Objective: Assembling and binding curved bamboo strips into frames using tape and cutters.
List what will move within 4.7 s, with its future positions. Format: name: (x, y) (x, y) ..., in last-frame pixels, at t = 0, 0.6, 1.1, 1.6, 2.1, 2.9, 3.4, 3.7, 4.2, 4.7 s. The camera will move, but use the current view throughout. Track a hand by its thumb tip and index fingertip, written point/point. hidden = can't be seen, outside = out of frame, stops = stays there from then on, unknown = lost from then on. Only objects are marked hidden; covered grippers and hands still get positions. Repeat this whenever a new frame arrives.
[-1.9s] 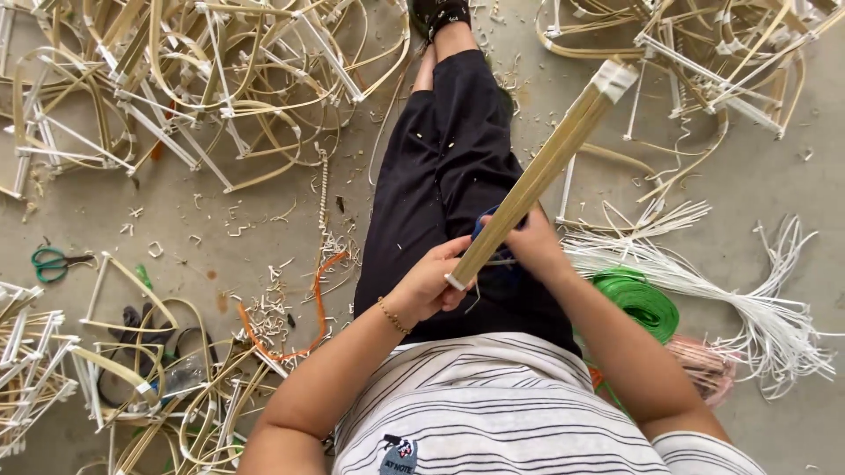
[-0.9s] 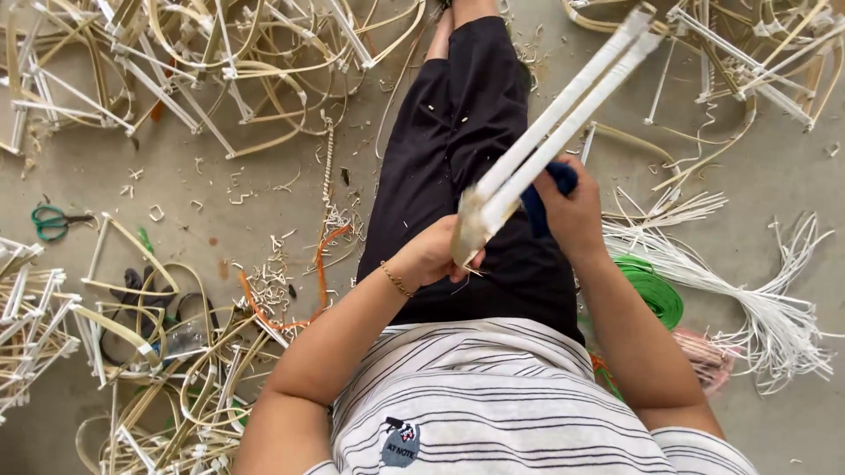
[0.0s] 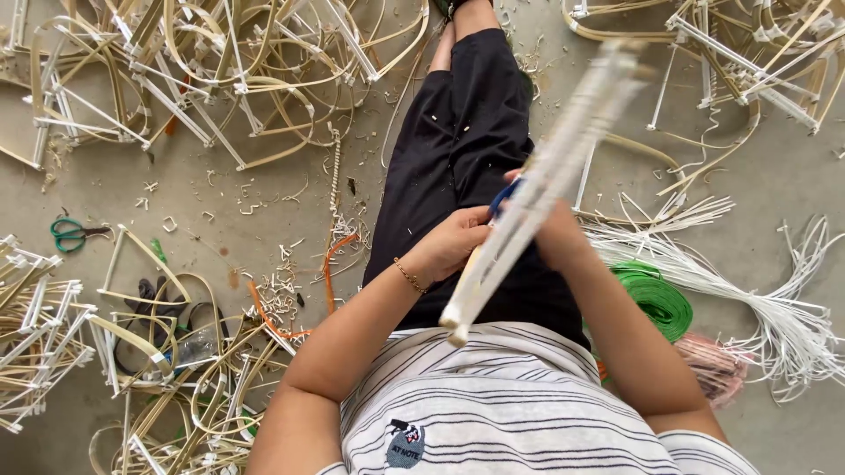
U-shaped bamboo frame with white crossbars: (535, 198) (451, 141) (543, 152) (511, 211) (513, 205) (522, 144) (550, 151) (562, 154) (553, 157) (527, 164)
dark blue cloth: (506, 201) (647, 308) (656, 316) stops
large green-handled scissors: hidden hidden hidden hidden hidden hidden (573, 320) (578, 324) (585, 311) (607, 295)
dark-bladed knife: hidden (584, 309) hidden hidden hidden (599, 273) (594, 305) (558, 314) (558, 314) hidden
left hand: (498, 235)/(510, 227) (457, 210)/(468, 207) (466, 201)/(453, 183) (441, 148)/(436, 147) (452, 160)/(449, 131) (513, 164)/(515, 155) (532, 181)/(533, 172) (541, 183)/(542, 173) (531, 186)/(533, 179) (517, 217)/(524, 207)
right hand: (506, 199)/(509, 184) (627, 292)/(650, 287) (577, 197)/(574, 185) (552, 242)/(545, 229) (553, 245)/(550, 225) (580, 283)/(591, 276) (587, 318)/(597, 319) (571, 331)/(574, 338) (591, 337)/(603, 334) (581, 312)/(569, 295)

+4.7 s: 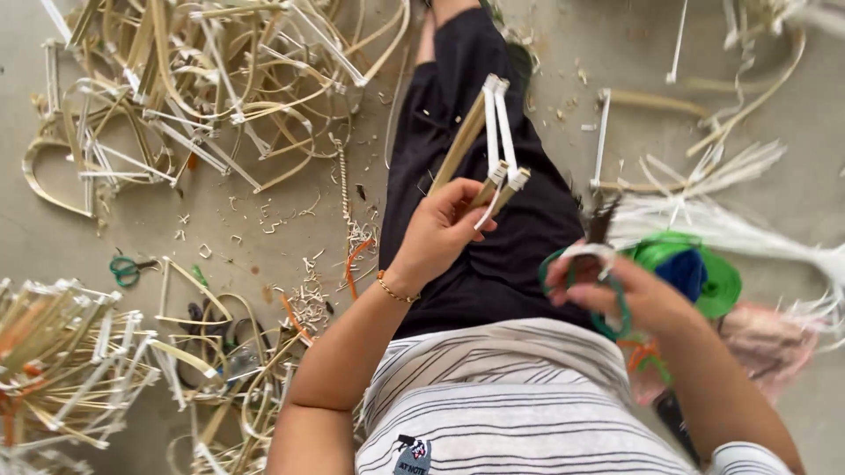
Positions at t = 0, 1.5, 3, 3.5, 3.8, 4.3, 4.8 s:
U-shaped bamboo frame with white crossbars: (485, 152) (436, 187) hidden hidden hidden hidden hidden
large green-handled scissors: (590, 270) (601, 240) (603, 267) stops
U-shaped bamboo frame with white crossbars: (650, 141) (650, 141) (650, 141) (636, 99) (565, 213) (500, 220) (493, 238)
left hand: (484, 207)/(491, 196) (360, 187)/(360, 153) (450, 224)/(436, 188) (491, 163)/(451, 98) (498, 137)/(482, 79) (407, 159)/(416, 160) (412, 168)/(428, 160)
right hand: (570, 291)/(558, 275) (598, 252)/(616, 244) (566, 190)/(580, 178) (697, 177)/(686, 158) (660, 300)/(636, 255) (574, 237)/(555, 210) (549, 298)/(536, 259)

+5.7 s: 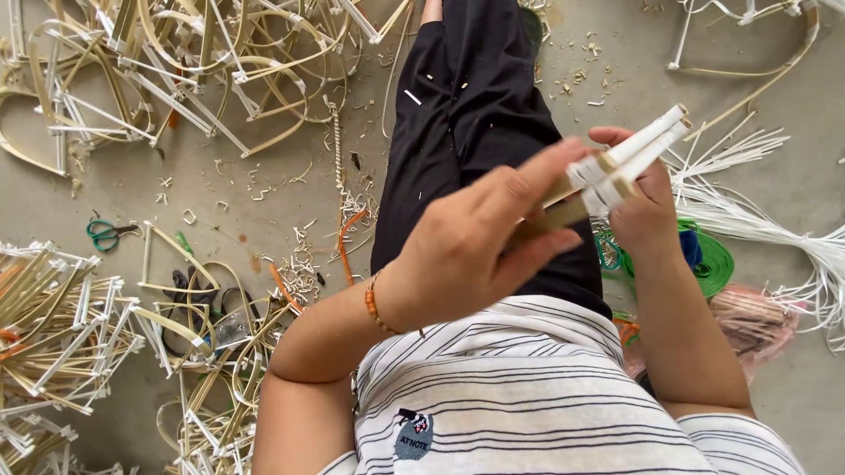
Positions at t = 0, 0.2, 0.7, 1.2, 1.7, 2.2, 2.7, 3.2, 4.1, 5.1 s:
U-shaped bamboo frame with white crossbars: (601, 178) (560, 225) (490, 242) (458, 234) (423, 255) (422, 259) (423, 261) (482, 212) (429, 278) (451, 309)
red-handled pruning shears: (577, 183) (577, 183) (577, 183) (577, 183) (577, 183) (577, 183) (577, 183) (577, 183) (636, 191) (516, 222)
left hand: (569, 236)/(561, 135) (541, 217)/(581, 179) (568, 175)/(582, 156) (477, 204)/(494, 179) (484, 273)/(482, 244) (485, 278)/(480, 263) (483, 283)/(480, 271) (441, 154)/(455, 124) (480, 190)/(497, 169) (468, 214)/(484, 209)
right hand: (607, 155)/(595, 134) (595, 173)/(585, 150) (534, 197)/(522, 187) (539, 181)/(529, 217) (508, 273)/(508, 268) (512, 280)/(526, 263) (503, 277)/(520, 296) (593, 232)/(605, 226) (608, 236)/(609, 221) (531, 255)/(529, 228)

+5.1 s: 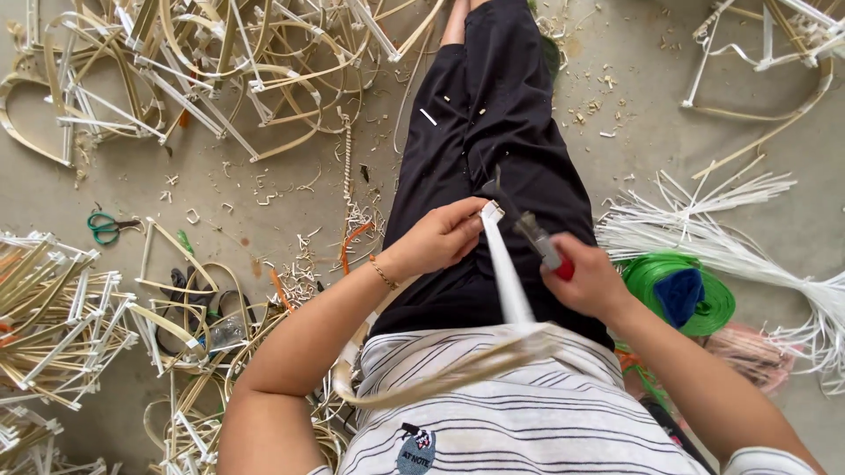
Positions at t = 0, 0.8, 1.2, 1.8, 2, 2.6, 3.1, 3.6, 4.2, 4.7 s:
dark blue cloth: (679, 294) (693, 278) (698, 204) (550, 130) (556, 163) (534, 212) (610, 139) (683, 242) (703, 302) (703, 302)
U-shaped bamboo frame with white crossbars: (456, 317) (498, 183) (491, 123) (557, 140) (594, 181) (542, 87) (589, 201) (461, 121) hidden hidden
red-handled pruning shears: (532, 235) (586, 263) stops
left hand: (484, 221)/(500, 218) (452, 217)/(424, 185) (447, 210)/(453, 197) (486, 241)/(506, 211) (487, 244)/(500, 208) (467, 198)/(432, 166) (485, 262)/(499, 218) (439, 215)/(436, 197) (484, 197)/(480, 153) (489, 176)/(486, 134)
right hand: (542, 270)/(543, 242) (691, 280)/(731, 277) (712, 189)/(723, 179) (529, 138)/(556, 124) (539, 142)/(571, 118) (528, 193)/(516, 179) (586, 129)/(596, 130) (677, 230)/(682, 220) (658, 199)/(691, 175) (764, 21)/outside

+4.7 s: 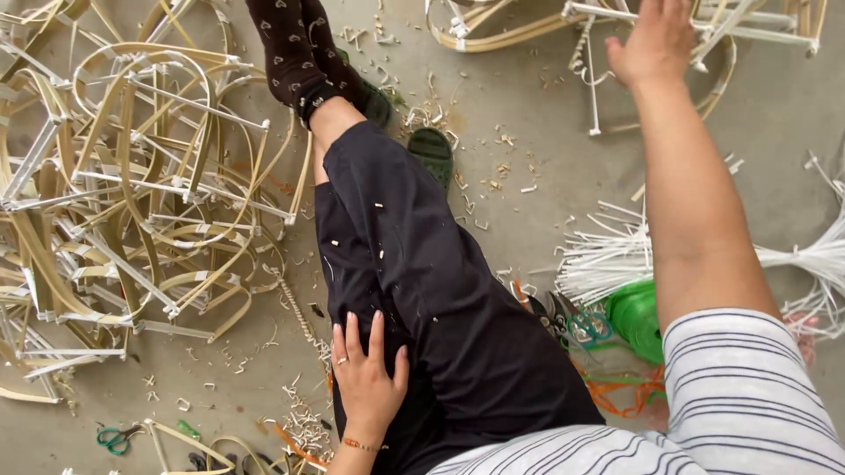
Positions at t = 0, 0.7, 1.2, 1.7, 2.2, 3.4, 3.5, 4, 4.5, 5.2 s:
small thin bamboo frame with white crossbar: hidden (518, 236) (543, 248) (543, 248) (543, 248) hidden hidden hidden hidden hidden
tangled bunch of bamboo frames: (733, 26) (733, 26) outside (723, 53) outside stops
large U-shaped bamboo frame with white crossbars: hidden hidden hidden hidden hidden (416, 364) (415, 324) (469, 469) (480, 363) (380, 407)
left hand: (401, 348)/(376, 314) (394, 359)/(369, 329) (389, 351)/(361, 325) (384, 349)/(354, 325) (380, 359)/(351, 333) (324, 368)/(318, 350) (310, 380)/(304, 360) (336, 433)/(323, 429) outside/(365, 460) (326, 412)/(331, 380)
right hand: (608, 42)/outside (542, 211)/(536, 196) (661, 25)/outside (634, 168)/(649, 144) (522, 20)/outside (513, 449)/(505, 459) outside (473, 441)/(463, 396) (497, 370)/(483, 335) outside

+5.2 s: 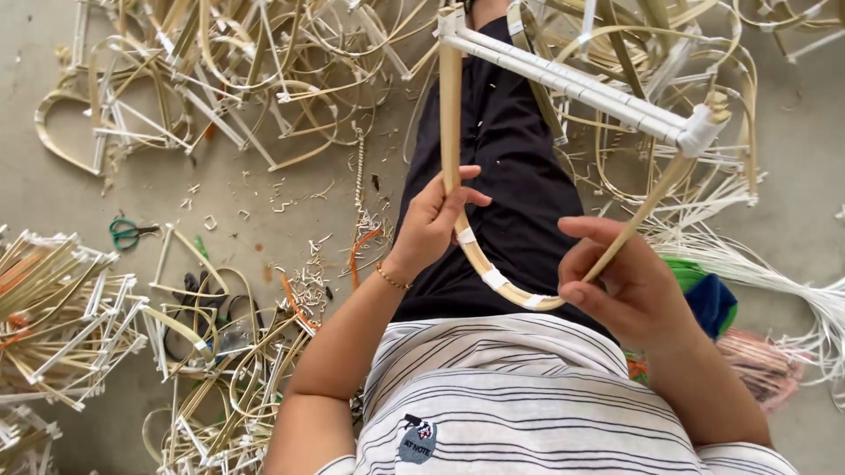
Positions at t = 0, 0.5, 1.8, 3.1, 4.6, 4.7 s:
dark-bladed knife: hidden hidden (599, 296) (648, 274) (539, 287) (539, 286)
large U-shaped bamboo frame with white crossbars: (554, 165) (569, 147) (553, 130) (544, 150) (633, 252) (634, 249)
left hand: (460, 189)/(474, 169) (491, 204)/(504, 196) (519, 218)/(536, 209) (478, 233)/(496, 222) (496, 247)/(531, 242) (496, 249)/(531, 245)
right hand: (569, 291)/(572, 224) (580, 261)/(589, 205) (590, 311)/(602, 294) (632, 280)/(623, 259) (537, 290)/(527, 220) (536, 287)/(526, 221)

